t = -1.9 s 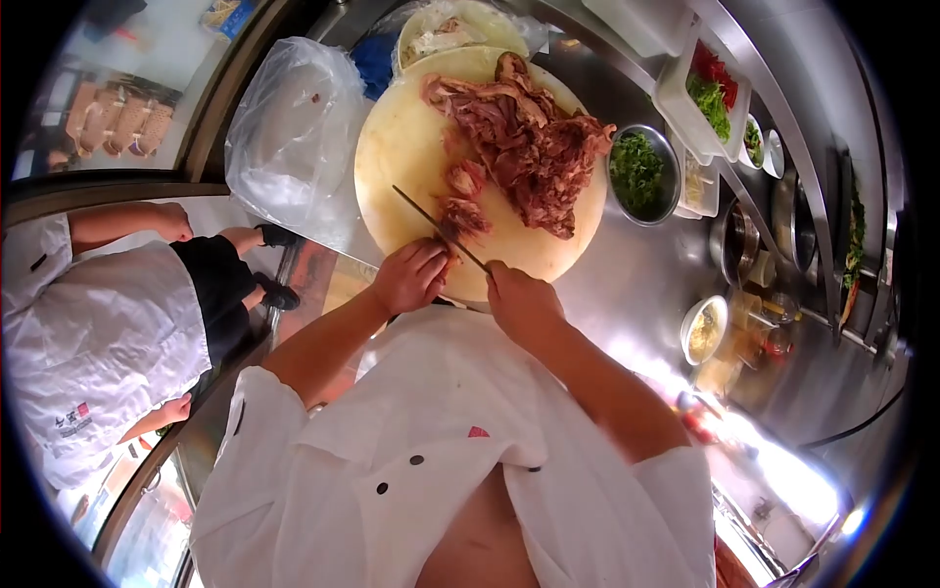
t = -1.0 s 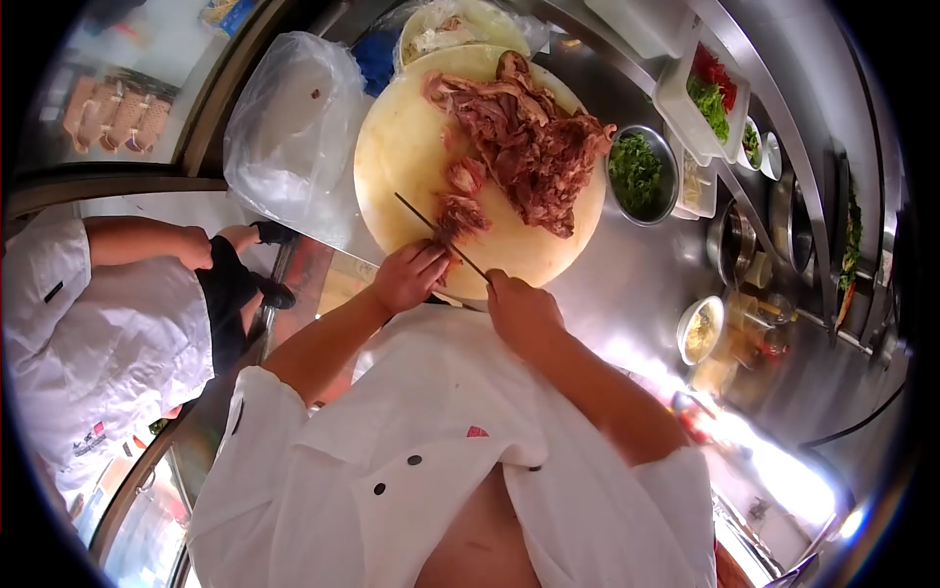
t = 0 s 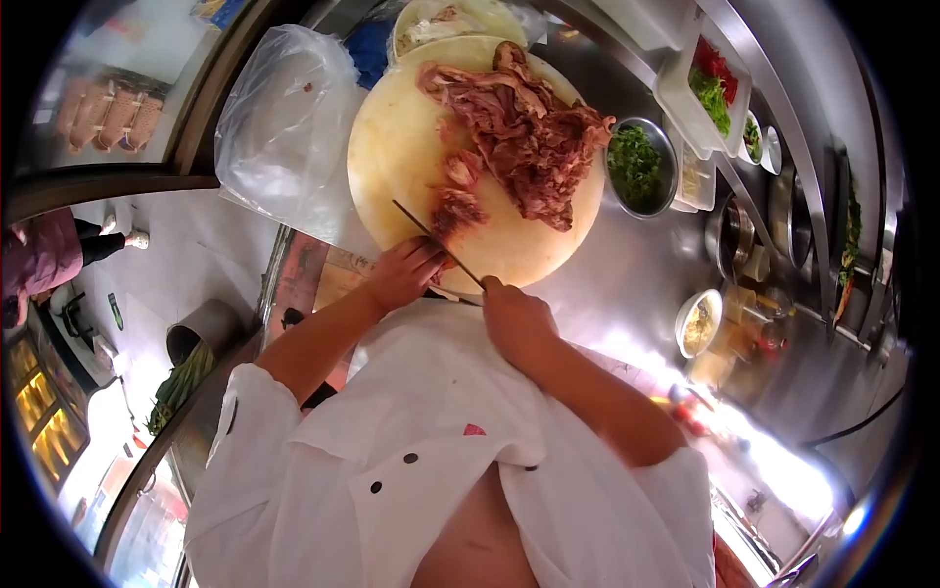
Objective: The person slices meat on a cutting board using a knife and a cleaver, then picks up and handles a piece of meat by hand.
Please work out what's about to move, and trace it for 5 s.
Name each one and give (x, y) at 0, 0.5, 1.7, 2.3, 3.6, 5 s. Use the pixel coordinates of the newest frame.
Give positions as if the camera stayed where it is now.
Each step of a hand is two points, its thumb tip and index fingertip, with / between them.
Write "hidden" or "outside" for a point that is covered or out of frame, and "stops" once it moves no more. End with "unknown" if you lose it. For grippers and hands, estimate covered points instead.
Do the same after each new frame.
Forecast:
steel cleaver: (436, 243) (426, 228) (473, 215) (466, 223) (436, 222) (429, 226)
portion of sliced meat: (454, 218) (455, 216) (473, 185) (470, 201) (463, 213) (463, 213)
left hand: (437, 267)/(444, 254) (439, 271)/(443, 257) (425, 250)/(436, 224) (439, 249)/(450, 238) (439, 246)/(445, 238) (433, 246)/(438, 239)
right hand: (495, 309)/(493, 294) (491, 295)/(489, 281) (511, 269)/(515, 259) (497, 284)/(502, 276) (486, 293)/(488, 280) (485, 296)/(482, 277)

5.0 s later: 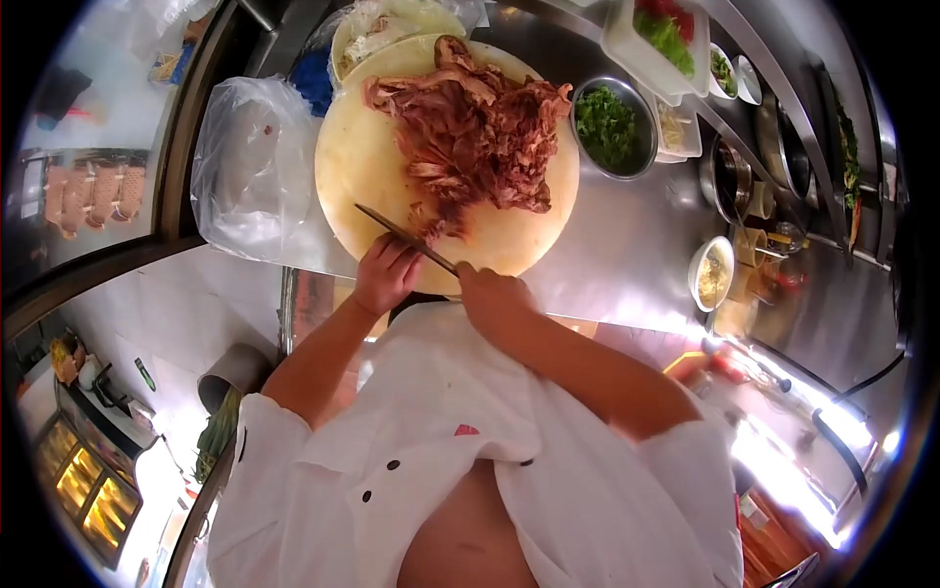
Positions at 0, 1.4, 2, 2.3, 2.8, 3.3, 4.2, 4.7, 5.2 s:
steel cleaver: (405, 238) (384, 230) (380, 228) (408, 247) (407, 247) (398, 245) (399, 245) (386, 220) (397, 240)
right hand: (474, 295)/(468, 277) (458, 287)/(454, 268) (442, 276)/(447, 263) (480, 304)/(477, 289) (467, 298)/(471, 288) (457, 293)/(466, 285) (464, 300)/(464, 289) (444, 268)/(448, 260) (464, 299)/(463, 287)

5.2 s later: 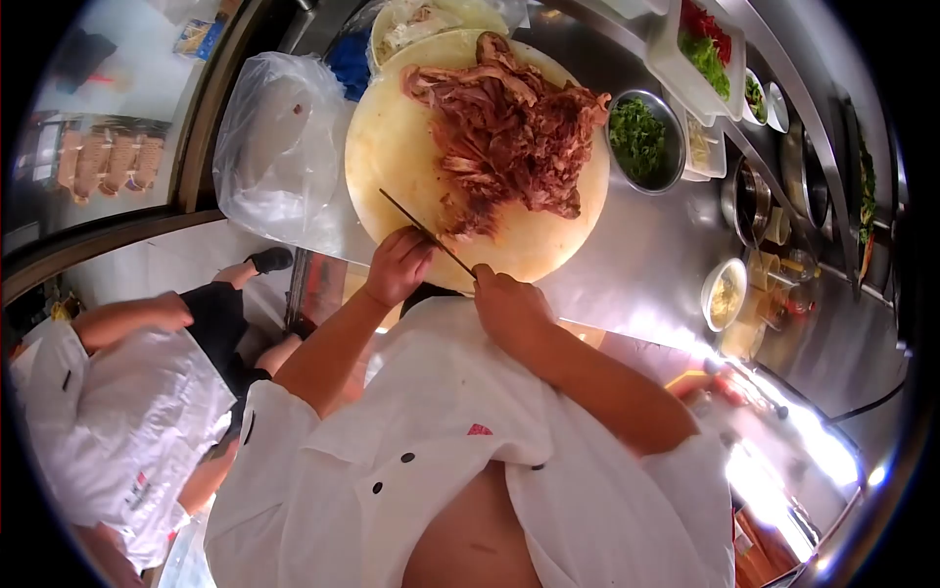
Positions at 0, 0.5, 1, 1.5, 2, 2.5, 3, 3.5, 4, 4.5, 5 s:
steel cleaver: (426, 232) (409, 215) (405, 211) (493, 219) (546, 245) (541, 253) (473, 212) (509, 217) (520, 219) (534, 252) (528, 282)
portion of sliced meat: (470, 215) (470, 215) (470, 215) (470, 215) (475, 204) (486, 212) (454, 226) (470, 224) (466, 231) (466, 219) (462, 232)
left hand: (429, 249)/(432, 242) (428, 247)/(430, 243) (427, 247)/(431, 241) (432, 266)/(433, 248) (469, 158)/(451, 124) (494, 230)/(487, 185) (460, 264)/(438, 192) (464, 260)/(457, 180) (487, 255)/(478, 197) (470, 246)/(480, 196) (449, 265)/(477, 220)
right hand: (488, 298)/(489, 286) (465, 275)/(471, 269) (456, 265)/(464, 259) (542, 286)/(545, 276) (574, 322)/(578, 312) (563, 315)/(567, 303) (510, 275)/(515, 272) (538, 282)/(542, 276) (544, 283)/(546, 274) (558, 310)/(560, 305) (533, 336)/(532, 342)

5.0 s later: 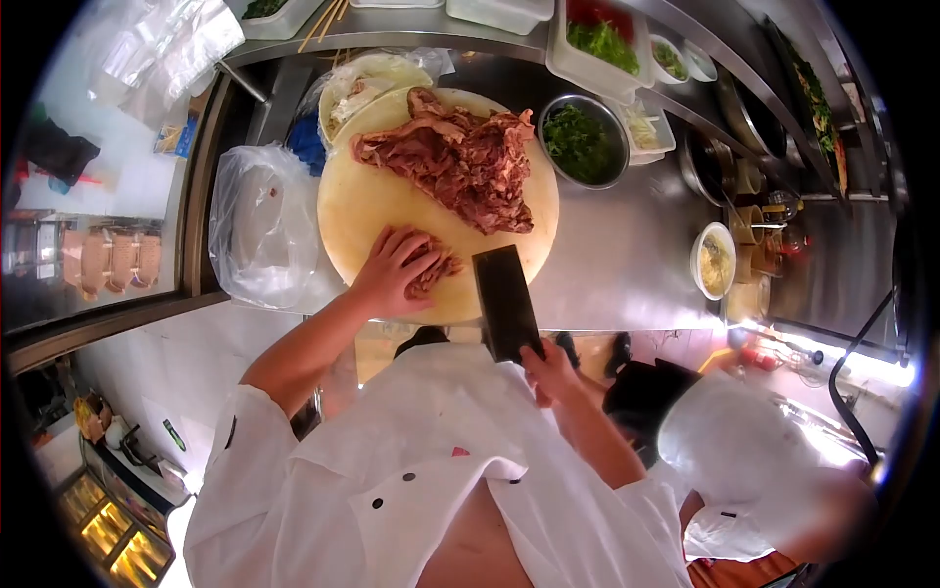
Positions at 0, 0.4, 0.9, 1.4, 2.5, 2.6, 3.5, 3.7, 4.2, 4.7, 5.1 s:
steel cleaver: (505, 301) (483, 291) (424, 277) (299, 235) (532, 276) (556, 279) (556, 278) (562, 283) (563, 249) (542, 239) (543, 236)
large chunk of cooked meat: (457, 159) (457, 159) (457, 159) (457, 159) (458, 155) (460, 156) (469, 158) (474, 164) (477, 186) (480, 193) (483, 196)
portion of sliced meat: (430, 269) (434, 265) (418, 251) (281, 213) (264, 207) stops
left hand: (426, 301)/(438, 255) (433, 295)/(437, 241) (427, 269)/(420, 237) (276, 211)/(260, 192) (376, 130)/(372, 157) (376, 125)/(370, 152) (430, 130)/(423, 119) (426, 152)/(420, 142) (450, 204)/(441, 177) (458, 191)/(443, 189) (455, 186)/(446, 182)
right hand: (522, 350)/(524, 357) (480, 336)/(481, 348) (405, 318)/(408, 326) (305, 286)/(319, 290) (556, 340)/(560, 337) (572, 344)/(576, 340) (557, 337)/(558, 346) (558, 345)/(557, 354) (575, 314)/(573, 319) (550, 308)/(551, 315) (551, 306)/(551, 316)

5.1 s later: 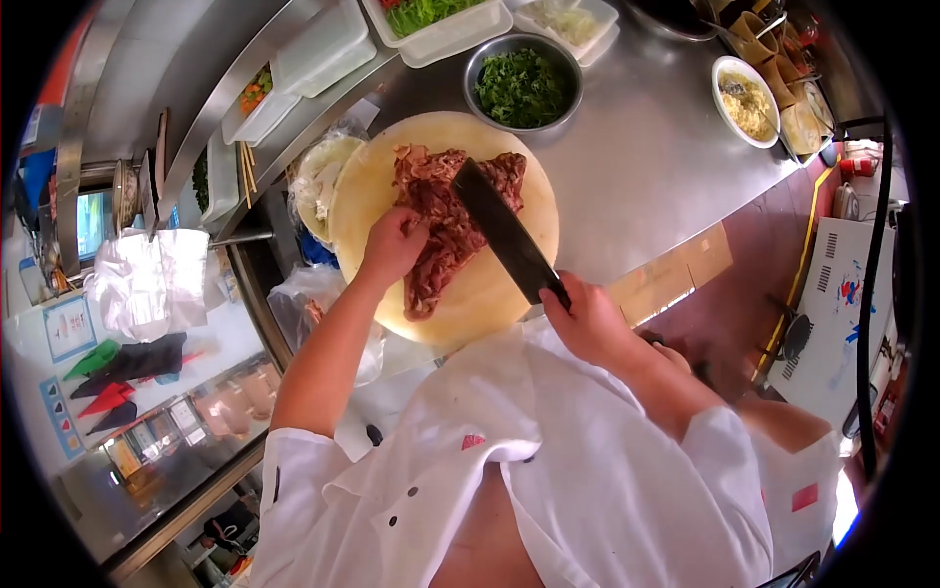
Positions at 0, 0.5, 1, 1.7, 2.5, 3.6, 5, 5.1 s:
steel cleaver: (504, 231) (496, 243) (501, 257) (516, 253) (537, 231) (500, 275) stops
large chunk of cooked meat: (448, 218) (432, 223) (430, 223) (434, 215) (443, 187) (442, 175) stops
pale ridged strip of meat: hidden hidden hidden (434, 255) (452, 211) (442, 216) (451, 215) (454, 223)
left hand: (422, 224)/(416, 223) (375, 242)/(357, 237) (397, 255)/(390, 263) (415, 275)/(407, 268) (464, 260)/(452, 252) (447, 248)/(451, 246) (450, 253)/(439, 256) (454, 258)/(444, 262)
right hand: (547, 294)/(557, 300) (538, 303)/(551, 310) (541, 312)/(554, 318) (556, 307)/(567, 315) (574, 288)/(583, 296) (544, 311)/(554, 317) (534, 289)/(543, 296) (533, 288)/(539, 295)

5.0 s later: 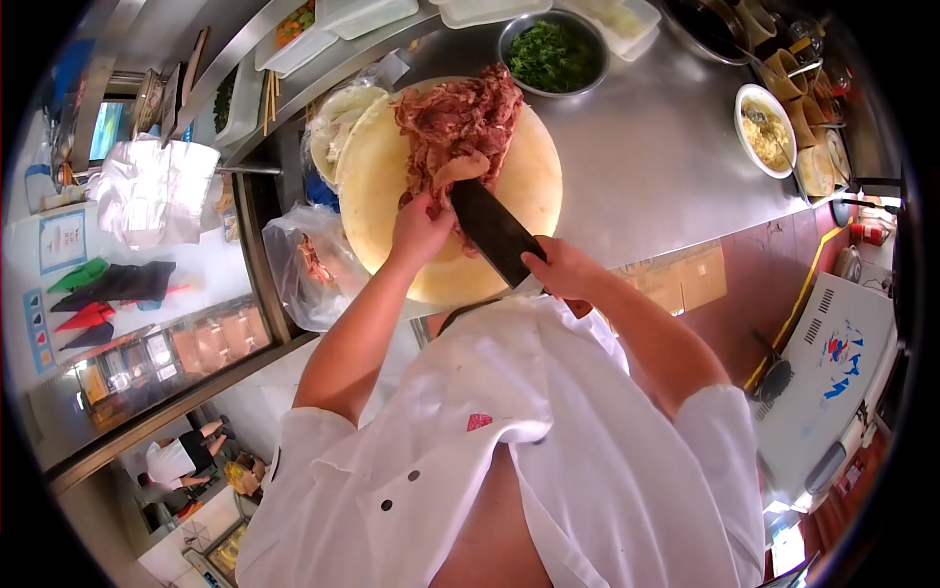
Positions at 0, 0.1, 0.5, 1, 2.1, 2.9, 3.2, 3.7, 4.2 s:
steel cleaver: (493, 231) (493, 235) (470, 212) (492, 239) (436, 266) (425, 237) (489, 257) (538, 198) (476, 197)
pale ridged strip of meat: (458, 172) (460, 179) (480, 246) (450, 307) (357, 284) (358, 283) (349, 287) (378, 270) (390, 264)
left hand: (450, 207)/(440, 210) (454, 213)/(443, 216) (462, 260)/(454, 255) (454, 299)/(443, 284) (361, 300)/(364, 294) (364, 312)/(350, 285) (337, 323)/(343, 300) (369, 287)/(379, 268) (375, 264)/(379, 230)
right hand: (526, 256)/(534, 266) (525, 255)/(531, 265) (518, 252)/(523, 257) (536, 268)/(546, 274) (486, 280)/(497, 276) (484, 247)/(481, 235) (560, 271)/(546, 252) (590, 243)/(576, 220) (515, 224)/(498, 205)

